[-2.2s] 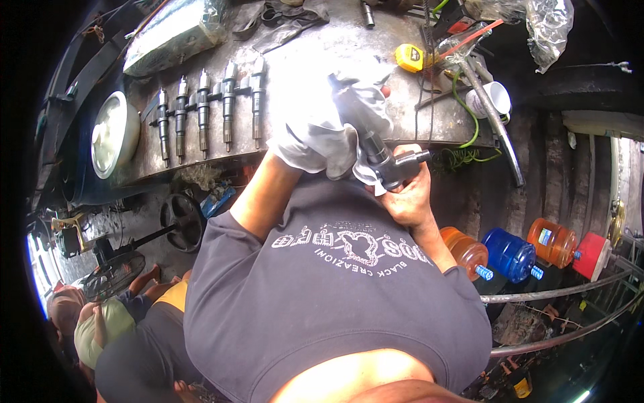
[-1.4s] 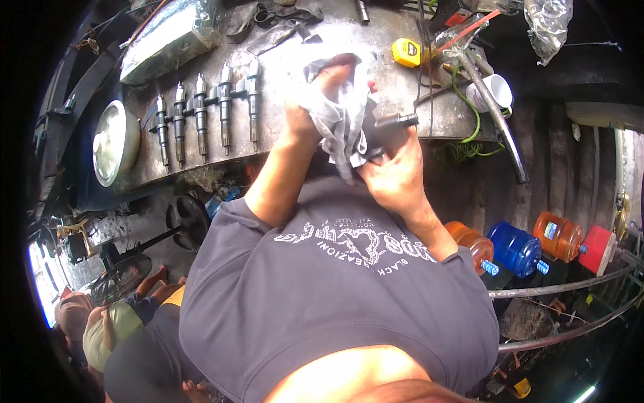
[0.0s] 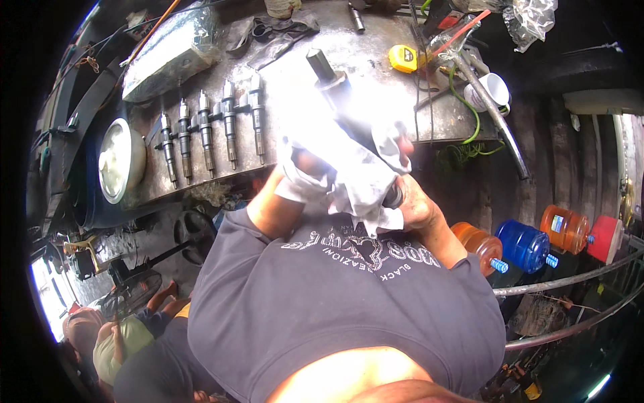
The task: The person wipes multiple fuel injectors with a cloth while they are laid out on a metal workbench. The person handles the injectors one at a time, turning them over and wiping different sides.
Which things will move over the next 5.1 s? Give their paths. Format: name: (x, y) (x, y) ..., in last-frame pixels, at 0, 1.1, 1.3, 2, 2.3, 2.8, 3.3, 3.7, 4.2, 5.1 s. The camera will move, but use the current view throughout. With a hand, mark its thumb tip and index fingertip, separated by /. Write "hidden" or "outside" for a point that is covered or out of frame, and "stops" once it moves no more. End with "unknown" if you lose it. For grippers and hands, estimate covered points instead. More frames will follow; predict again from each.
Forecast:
dark metal fuel injector: (354, 121) hidden hidden (424, 136) (359, 142) (313, 138) (307, 121) (302, 106) (355, 97) (424, 118)
white cloth rag: (347, 171) (398, 115) (420, 127) (423, 165) (380, 171) (345, 161) (309, 143) (315, 140) (346, 138) (429, 162)
left hand: (292, 112)/(364, 103) (450, 124)/(442, 109) (460, 134)/(451, 119) (441, 175)/(439, 153) (369, 151)/(372, 137) (328, 145)/(329, 134) (305, 134)/(309, 122) (332, 124)/(335, 119) (350, 123)/(352, 118) (440, 147)/(440, 143)
right hand: (380, 225)/(346, 172) (420, 186)/(455, 144) (447, 189)/(485, 158) (427, 187)/(449, 156) (421, 177)/(423, 149) (383, 136)/(382, 138) (342, 160)/(340, 146) (351, 129)/(350, 150) (397, 168)/(385, 176) (445, 174)/(434, 182)

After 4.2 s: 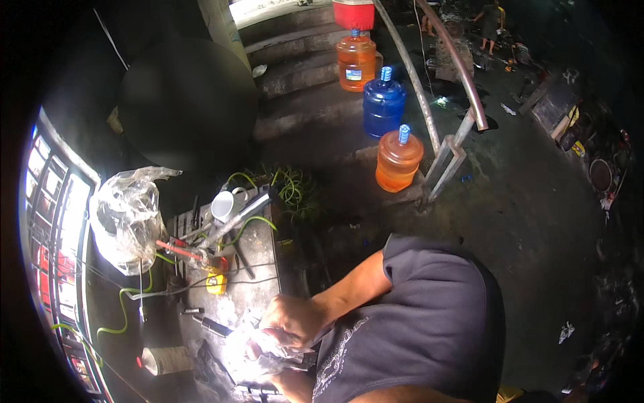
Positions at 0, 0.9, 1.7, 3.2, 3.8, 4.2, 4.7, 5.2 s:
dark metal fuel injector: (240, 338) (246, 290) hidden hidden hidden (256, 362) (254, 365) (257, 357)
white cloth rag: (262, 353) (278, 284) (269, 295) (284, 299) (282, 319) (276, 366) (277, 398) (286, 393)
left hand: (257, 342)/(256, 338) (267, 274)/(267, 270) (282, 309)/(282, 305) (295, 316)/(292, 311) (269, 316)/(264, 312) (263, 361)/(263, 359) (274, 399)/(267, 396) (285, 399)/(282, 383)
right hand: (266, 334)/(279, 335) (284, 273)/(291, 282) (300, 287)/(313, 294) (298, 293)/(296, 291) (290, 297)/(291, 300) (304, 362)/(273, 353) (264, 361)/(262, 375) (237, 337)/(229, 357)

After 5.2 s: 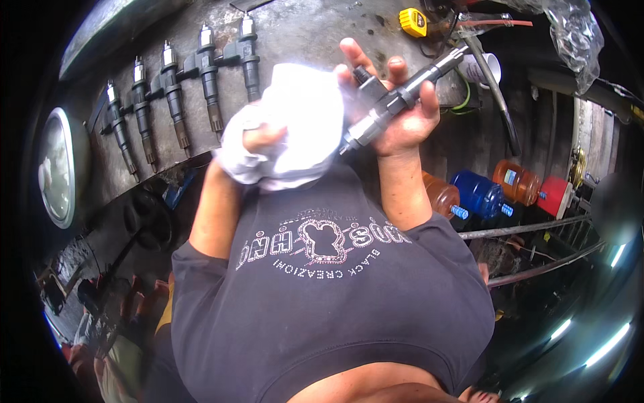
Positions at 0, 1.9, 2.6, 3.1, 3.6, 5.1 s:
dark metal fuel injector: (394, 104) (417, 104) hidden hidden (412, 91) (447, 79)
white cloth rag: (287, 126) (336, 66) (387, 107) (372, 91) (244, 113) (335, 146)
left hand: (281, 129)/(298, 113) (251, 54)/(296, 48) (430, 117)/(424, 88) (429, 84)/(420, 51) (256, 54)/(279, 52) (361, 147)/(350, 125)
right hand: (439, 89)/(398, 53) (407, 151)/(383, 150) (345, 131)/(351, 106) (350, 118)/(352, 93) (386, 102)/(373, 84) (417, 89)/(402, 85)

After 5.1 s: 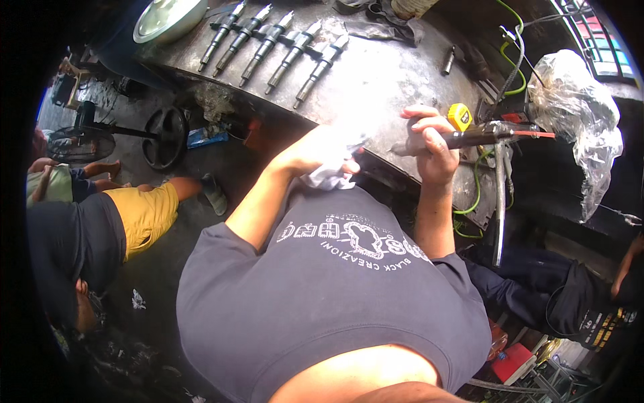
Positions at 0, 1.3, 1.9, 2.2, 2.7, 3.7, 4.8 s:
dark metal fuel injector: (453, 140) (355, 83) (348, 91) stops
white cloth rag: (337, 156) (320, 124) (247, 125) (238, 150) (229, 145) (200, 53) (321, 142)
left hand: (355, 168)/(359, 153) (332, 113)/(332, 111) (261, 123)/(260, 121) (243, 142)/(238, 146) (224, 134)/(223, 134) (207, 56)/(204, 54) (303, 171)/(320, 154)
right hand: (423, 136)/(414, 129) (363, 85)/(350, 84) (347, 94)/(316, 72) (323, 83)/(309, 69) (276, 65)/(263, 55) (358, 76)/(371, 78) (309, 160)/(327, 146)

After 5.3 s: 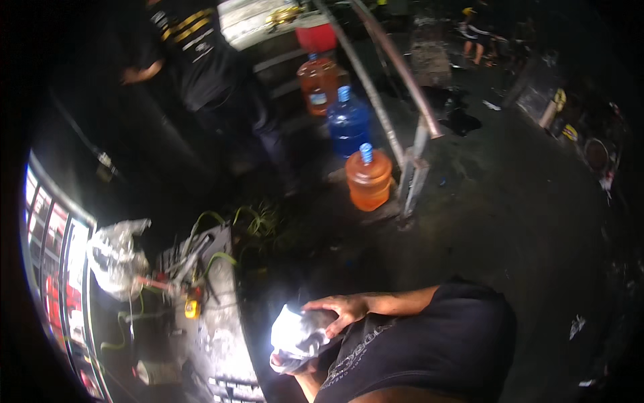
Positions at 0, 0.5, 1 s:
white cloth rag: (300, 337) (367, 277) (358, 280)
left hand: (280, 344)/(295, 324) (336, 282)/(354, 267) (334, 287)/(346, 271)
right hand: (329, 333)/(301, 313) (413, 238)/(396, 222) (411, 239)/(383, 215)

